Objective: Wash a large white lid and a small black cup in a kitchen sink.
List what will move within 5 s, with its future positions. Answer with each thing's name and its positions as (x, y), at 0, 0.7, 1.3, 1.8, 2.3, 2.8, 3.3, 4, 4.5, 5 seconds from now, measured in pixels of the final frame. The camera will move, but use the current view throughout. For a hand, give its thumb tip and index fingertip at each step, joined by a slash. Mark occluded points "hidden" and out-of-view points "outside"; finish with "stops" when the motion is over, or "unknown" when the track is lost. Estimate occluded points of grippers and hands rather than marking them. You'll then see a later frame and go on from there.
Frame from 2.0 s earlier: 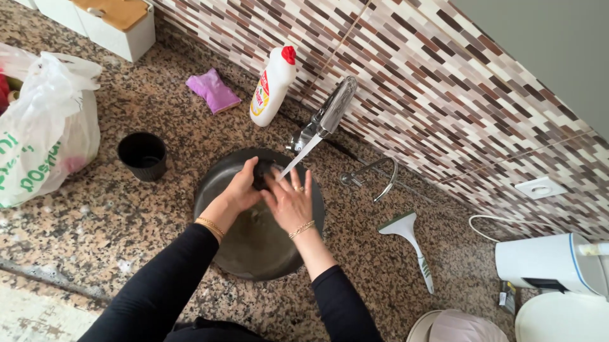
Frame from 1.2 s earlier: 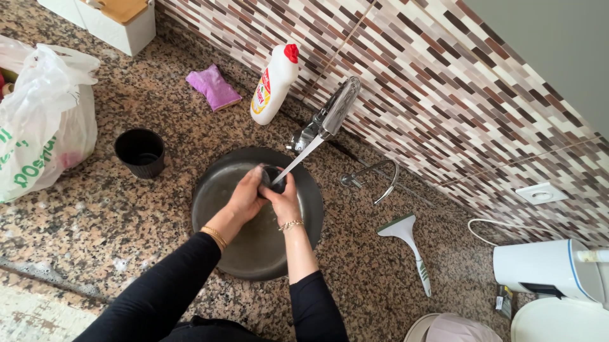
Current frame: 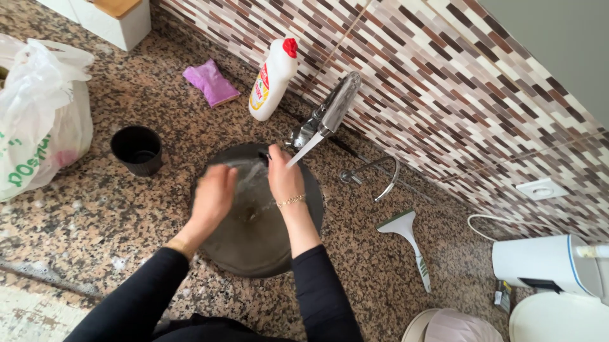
black ribbed cup: (137, 150) (262, 186) (264, 188) (266, 189) (271, 181) (268, 192) (242, 153) (248, 128) (272, 177) (277, 188)
small round black lid: (265, 156) (349, 223) (355, 233) stops
left hand: (234, 171)/(228, 173) (266, 207)/(267, 167) (272, 185)/(279, 165) (261, 207)/(275, 169) (274, 195)/(277, 164) (261, 211)/(278, 177) (255, 184)/(278, 166) (252, 158)/(275, 147) (276, 194)/(270, 158) (279, 208)/(276, 170)
right hand: (270, 159)/(271, 154) (333, 218)/(358, 205) (273, 159)/(255, 165) (291, 190)/(272, 180) (269, 204)/(258, 188) (287, 196)/(274, 187) (282, 172)/(277, 171) (280, 152)/(274, 154) (282, 172)/(286, 174) (298, 172)/(298, 170)

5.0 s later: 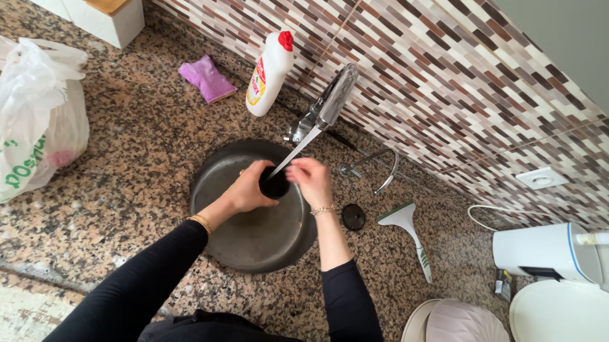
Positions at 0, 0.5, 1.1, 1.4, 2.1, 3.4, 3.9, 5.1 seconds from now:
black ribbed cup: (273, 182) (251, 203) (209, 200) (186, 189) (234, 182) (247, 218) (246, 230) (257, 191)
purple sponge: (207, 79) (207, 79) (207, 79) (191, 89) (248, 195) (259, 227) (259, 239) (272, 213)
left hand: (275, 203)/(272, 164) (268, 202)/(251, 178) (197, 177)/(216, 189) (179, 183)/(184, 172) (222, 208)/(242, 161) (226, 238)/(269, 199) (223, 243)/(268, 214) (263, 185)/(243, 150)
right hand: (294, 166)/(294, 164) (279, 159)/(283, 162) (215, 137)/(223, 131) (198, 109)/(198, 81) (245, 147)/(236, 170) (245, 223)/(243, 209) (251, 225)/(245, 211) (258, 203)/(261, 186)

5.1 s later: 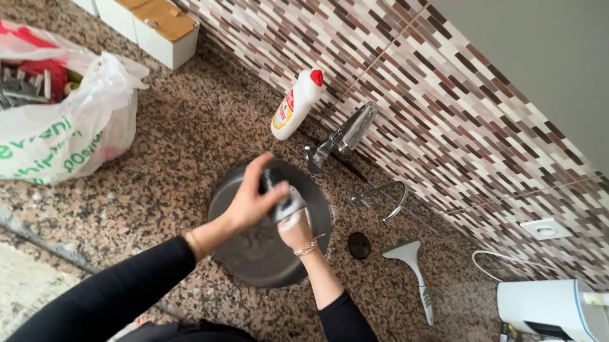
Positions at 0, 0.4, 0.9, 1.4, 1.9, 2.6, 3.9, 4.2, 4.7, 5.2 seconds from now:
black ribbed cup: (279, 193) (278, 196) (272, 191) (275, 169) (275, 160) (265, 170) (282, 189) (280, 192) (282, 190) (295, 196)
purple sponge: (290, 214) (286, 212) (283, 205) (285, 192) (283, 185) (280, 183) (347, 173) stops
left hand: (284, 188)/(270, 156) (281, 172)/(281, 167) (267, 162)/(270, 158) (269, 147)/(275, 136) (276, 148)/(280, 149) (269, 148)/(268, 155) (268, 172)/(283, 178) (271, 180)/(284, 182) (274, 182)/(287, 182) (297, 176)/(285, 178)
right hand: (276, 207)/(281, 192) (273, 194)/(272, 185) (263, 194)/(266, 184) (265, 175)/(264, 163) (281, 171)/(277, 170) (277, 190)/(273, 181) (314, 156)/(329, 146) (300, 156)/(300, 160) (299, 158)/(292, 166) (306, 195)/(285, 197)

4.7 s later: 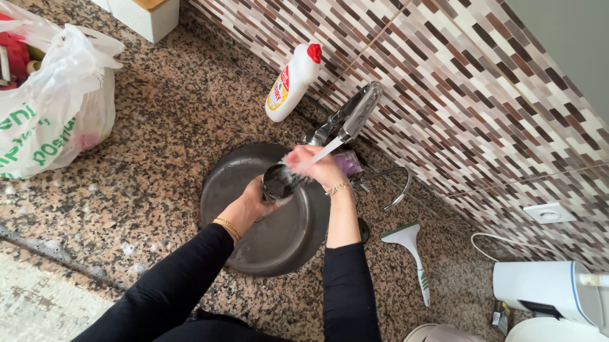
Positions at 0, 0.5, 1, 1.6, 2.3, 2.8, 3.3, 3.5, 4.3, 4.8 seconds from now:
black ribbed cup: (278, 182) (291, 190) (291, 167) (281, 176) (282, 187) (274, 184) (295, 186) (310, 188) (281, 188) (275, 187)
left hand: (269, 175)/(283, 174) (294, 169)/(280, 170) (304, 172)/(295, 142) (264, 167)/(274, 170) (283, 164)/(289, 177) (259, 185)/(256, 178) (275, 190)/(283, 175) (279, 200)/(295, 180) (274, 167)/(287, 176) (267, 170)/(282, 176)
right hand: (296, 150)/(289, 159) (304, 187)/(282, 190) (299, 165)/(270, 168) (300, 147)/(290, 149) (298, 178)/(271, 181) (282, 159)/(285, 160) (295, 169)/(315, 162) (304, 181)/(325, 169) (309, 162)/(317, 153) (304, 141)/(311, 141)

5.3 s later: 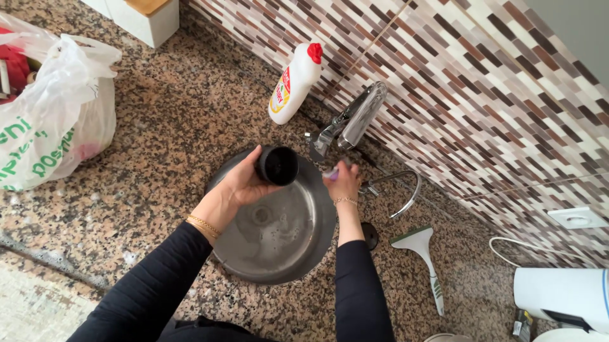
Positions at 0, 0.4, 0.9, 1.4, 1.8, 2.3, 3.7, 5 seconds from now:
black ribbed cup: (277, 166) (269, 162) (270, 173) (270, 180) (266, 179) (273, 179) (266, 184) (271, 197)
purple sponge: (332, 175) (318, 202) (287, 211) (279, 214) (275, 219) (278, 222) (272, 210) (277, 225)
left hand: (258, 145)/(282, 154) (272, 154)/(250, 135) (272, 157)/(259, 144) (276, 159)/(275, 154) (274, 159)/(266, 152) (279, 165)/(277, 152) (271, 168)/(268, 167) (275, 172)/(274, 178)
right hand: (324, 178)/(339, 163) (317, 191)/(323, 187) (284, 192)/(283, 182) (297, 179)/(283, 176) (291, 179)/(286, 187) (288, 186)/(278, 178) (248, 200)/(256, 189) (287, 217)/(280, 211)

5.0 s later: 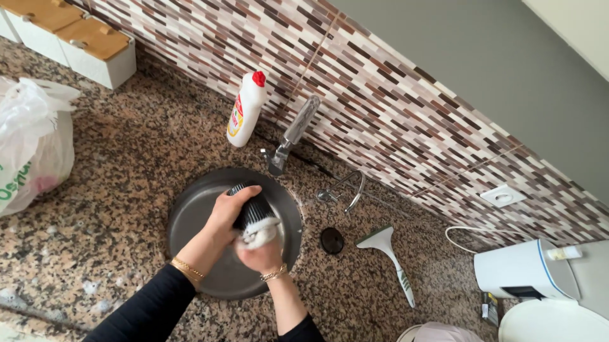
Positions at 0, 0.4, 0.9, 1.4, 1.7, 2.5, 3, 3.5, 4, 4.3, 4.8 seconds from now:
black ribbed cup: (252, 210) (265, 224) (358, 279) (365, 271) stops
small round black lid: (331, 240) (331, 240) (336, 242) (307, 224) (263, 196) (266, 208) (263, 212) (261, 211) (259, 212) (256, 207) (257, 202)
purple sponge: (259, 235) (266, 261) (374, 275) (332, 231) (285, 222) (289, 212) (289, 207) (282, 219) (284, 207) (283, 202) (284, 207)
left hand: (255, 189)/(256, 195) (258, 211)/(270, 195) (328, 266)/(339, 225) (311, 247)/(312, 204) (253, 189)/(270, 176) (268, 188)/(283, 199) (270, 192)/(275, 208) (266, 191)/(273, 206) (264, 190)/(271, 208) (259, 187)/(269, 201) (257, 178)/(272, 190)
right hand: (272, 232)/(265, 227) (282, 230)/(271, 220) (353, 277)/(363, 278) (320, 227)/(325, 213) (275, 218)/(287, 203) (278, 215)/(279, 200) (280, 207)/(277, 196) (273, 215)/(267, 212) (275, 203)/(269, 196) (272, 196)/(267, 190) (274, 206)/(272, 197)

